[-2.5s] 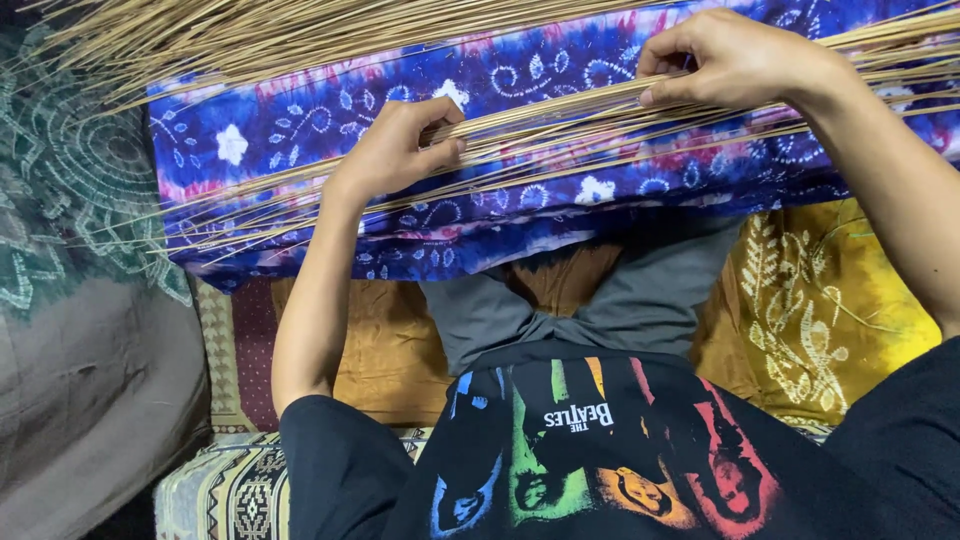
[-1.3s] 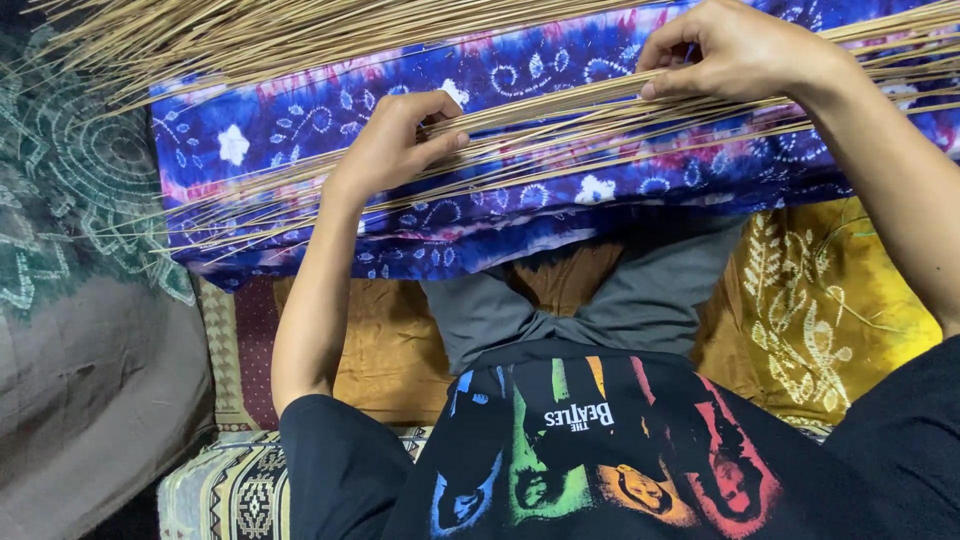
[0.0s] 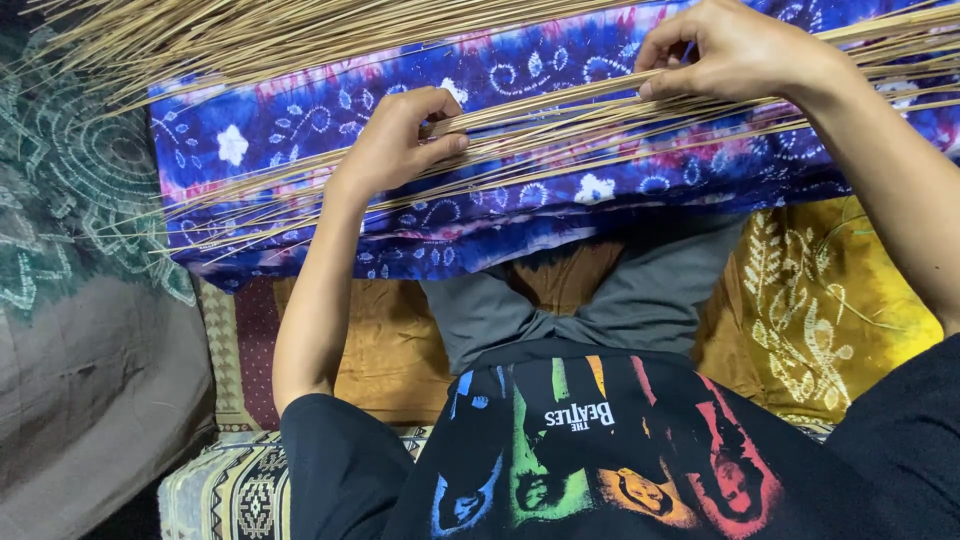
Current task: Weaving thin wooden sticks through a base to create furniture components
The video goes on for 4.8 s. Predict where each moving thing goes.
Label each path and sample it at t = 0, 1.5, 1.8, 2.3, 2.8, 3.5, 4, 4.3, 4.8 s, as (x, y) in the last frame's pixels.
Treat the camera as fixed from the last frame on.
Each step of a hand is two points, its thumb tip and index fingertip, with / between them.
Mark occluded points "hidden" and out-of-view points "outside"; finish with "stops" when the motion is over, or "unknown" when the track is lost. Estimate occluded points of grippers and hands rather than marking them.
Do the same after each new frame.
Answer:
right hand: (642, 96)/(646, 80) (646, 96)/(652, 87) (643, 94)/(649, 80) (644, 94)/(648, 81) (640, 94)/(638, 71) (643, 90)/(647, 78) (643, 89)/(644, 73) (643, 82)/(642, 69) (643, 78)/(645, 60)

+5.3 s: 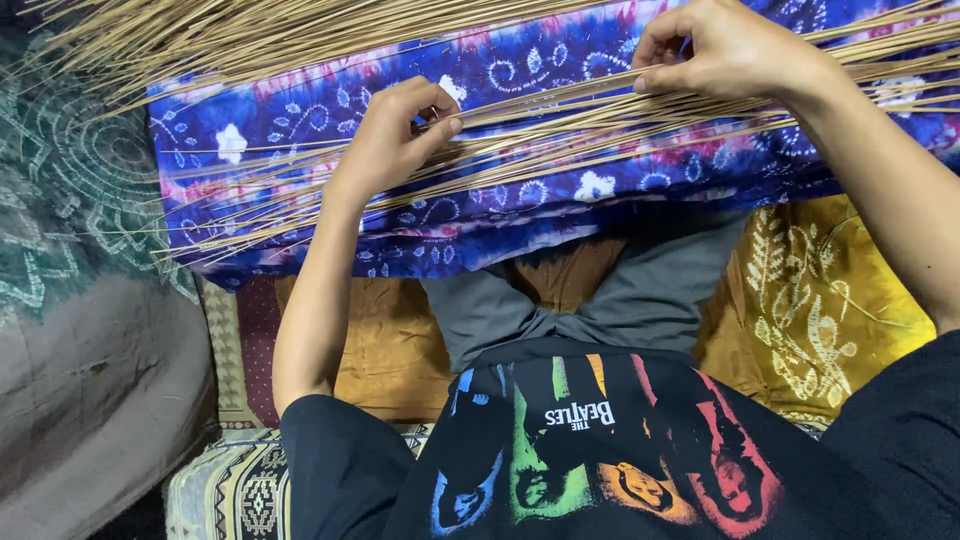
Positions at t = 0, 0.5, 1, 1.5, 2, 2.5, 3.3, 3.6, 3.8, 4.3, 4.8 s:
bundle of thin wooden sticks: (570, 132) (570, 130) (571, 130) (571, 131) (570, 131) (571, 129) (583, 214) (580, 219) (578, 197) (590, 169) (591, 160)
left hand: (456, 123)/(454, 119) (458, 123)/(455, 116) (455, 120)/(457, 112) (452, 118)/(456, 111) (453, 122)/(453, 114) (452, 128)/(455, 118) (498, 223)/(502, 206) (493, 228)/(490, 223) (492, 218)/(497, 194) (496, 198)/(498, 162) outside
right hand: (639, 89)/(646, 76) (639, 91)/(639, 71) (637, 86)/(637, 66) (639, 82)/(642, 64) (641, 79)/(639, 62) (648, 78)/(643, 65) (656, 203)/(653, 181) (679, 209)/(665, 186) (683, 181)/(680, 169) (663, 152)/(665, 118) (642, 3)/outside

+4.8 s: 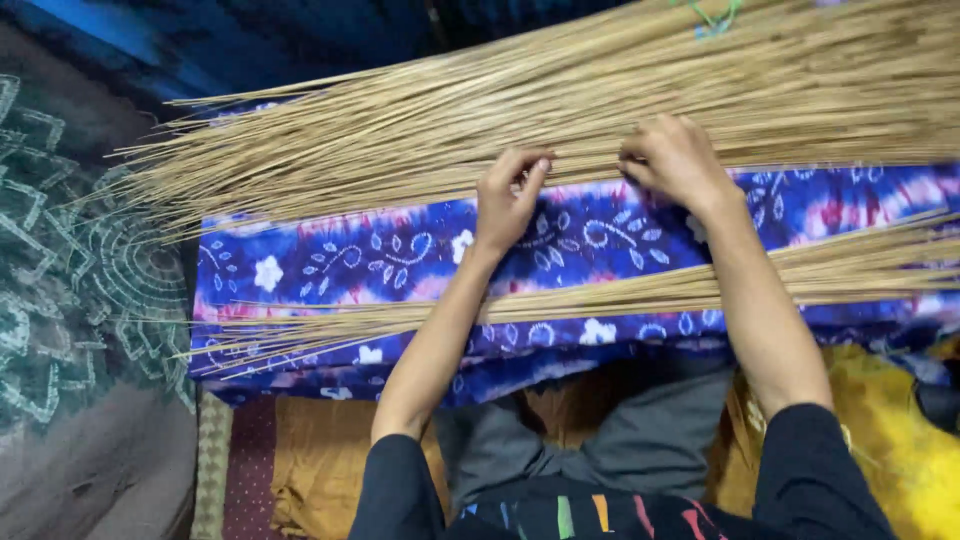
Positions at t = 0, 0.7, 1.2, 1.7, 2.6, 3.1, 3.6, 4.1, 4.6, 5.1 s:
single thin wooden stick: hidden hidden (421, 169) (418, 163) (500, 160) (502, 149) (507, 153) (523, 167) (543, 182) (528, 180)
left hand: (545, 166)/(553, 158) (563, 190)/(569, 184) (442, 153)/(466, 155) (386, 160)/(411, 157) (521, 150)/(550, 142) (523, 153)/(522, 147) (522, 157)/(526, 142) (539, 170)/(543, 151) (561, 187)/(568, 173) (551, 177)/(549, 175)
right hand: (627, 168)/(630, 158) (640, 115)/(641, 119) (595, 133)/(600, 137) (685, 97)/(684, 97) (597, 133)/(588, 125) (751, 84)/(753, 67) unknown

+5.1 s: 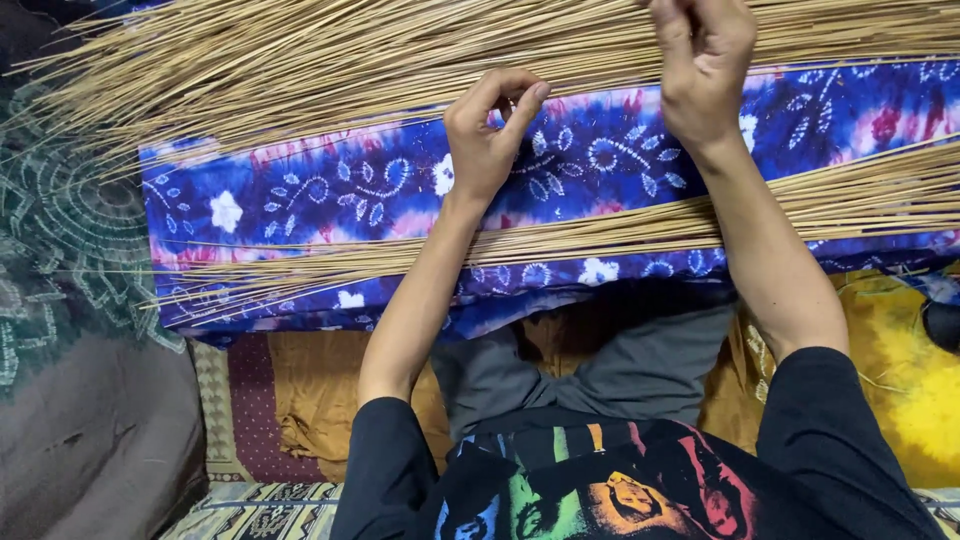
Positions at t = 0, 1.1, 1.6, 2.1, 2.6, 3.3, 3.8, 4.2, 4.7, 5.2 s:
single thin wooden stick: (518, 93) (435, 68) (431, 75) (468, 91) (464, 93) (471, 100) stops
left hand: (545, 88)/(543, 85) (439, 61)/(458, 52) (455, 63)/(471, 55) (523, 81)/(530, 62) (507, 85)/(514, 68) (525, 93)/(523, 80) (517, 87)/(523, 76) (522, 88)/(524, 75) (532, 94)/(535, 80) (532, 95)/(535, 81)

